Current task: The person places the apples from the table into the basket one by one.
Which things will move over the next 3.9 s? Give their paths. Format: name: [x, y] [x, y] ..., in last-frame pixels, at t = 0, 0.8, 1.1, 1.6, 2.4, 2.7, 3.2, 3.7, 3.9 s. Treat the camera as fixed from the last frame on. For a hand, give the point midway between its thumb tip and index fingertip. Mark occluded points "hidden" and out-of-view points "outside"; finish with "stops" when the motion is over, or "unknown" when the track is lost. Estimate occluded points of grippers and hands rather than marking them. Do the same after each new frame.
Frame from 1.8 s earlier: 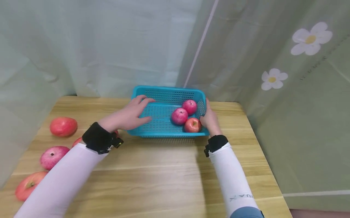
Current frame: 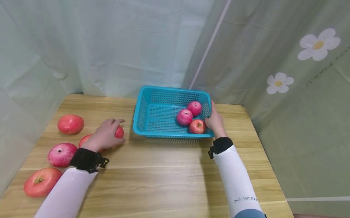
red apple: [115, 134] [115, 133] [115, 133] [115, 133] [117, 131] [115, 126] [125, 115] [159, 118] [167, 120]
left hand: [118, 130] [117, 132] [117, 132] [116, 132] [118, 131] [116, 124] [128, 112] [162, 119] [169, 120]

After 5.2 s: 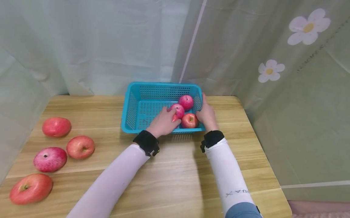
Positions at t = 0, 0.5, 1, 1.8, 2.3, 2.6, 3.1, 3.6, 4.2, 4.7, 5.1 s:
left hand: [173, 115] [173, 120] [170, 122] [171, 122] [171, 122] [172, 122] [172, 122] [172, 123] [172, 121] [174, 120] [169, 129]

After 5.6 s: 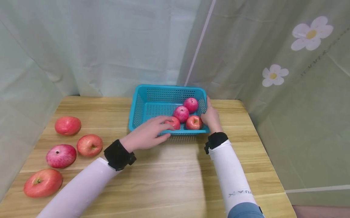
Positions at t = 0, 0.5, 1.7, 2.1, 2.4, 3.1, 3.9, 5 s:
left hand: [166, 134] [157, 134] [94, 134] [93, 137] [95, 139] [93, 141] [93, 139] [94, 138]

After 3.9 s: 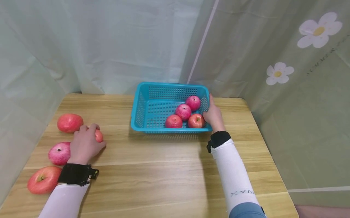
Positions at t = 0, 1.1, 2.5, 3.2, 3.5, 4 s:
red-orange apple: [92, 138] [93, 138] [104, 121] [132, 108] [145, 107] [158, 103]
left hand: [94, 137] [95, 136] [106, 117] [134, 107] [146, 108] [155, 108]

